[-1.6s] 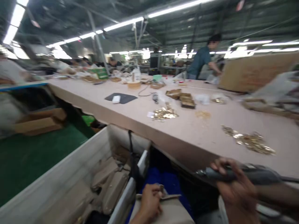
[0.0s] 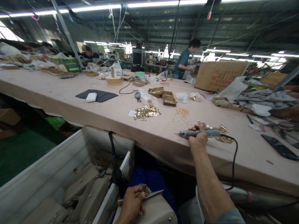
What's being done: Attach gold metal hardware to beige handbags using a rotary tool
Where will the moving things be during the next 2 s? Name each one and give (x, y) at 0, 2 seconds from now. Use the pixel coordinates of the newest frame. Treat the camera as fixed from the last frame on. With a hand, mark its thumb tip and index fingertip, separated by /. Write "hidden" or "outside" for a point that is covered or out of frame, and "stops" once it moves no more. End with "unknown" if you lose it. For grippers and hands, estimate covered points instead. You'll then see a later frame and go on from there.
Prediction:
gray corded rotary tool: (202, 133) (160, 185)
beige handbag: (152, 209) outside
left hand: (147, 191)/(147, 195) (141, 189)/(141, 196)
right hand: (200, 123)/(200, 127) (151, 177)/(153, 181)

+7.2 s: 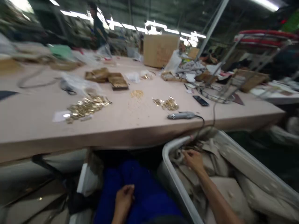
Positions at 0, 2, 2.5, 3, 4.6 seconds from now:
beige handbag: (199, 163) hidden outside outside (118, 207)

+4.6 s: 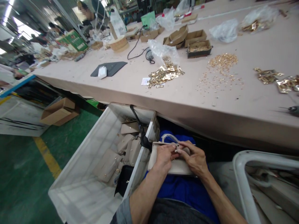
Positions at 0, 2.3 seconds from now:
left hand: (178, 144)/(175, 146) (177, 157)/(173, 160)
right hand: (179, 150)/(178, 143) (275, 84)/(272, 87)

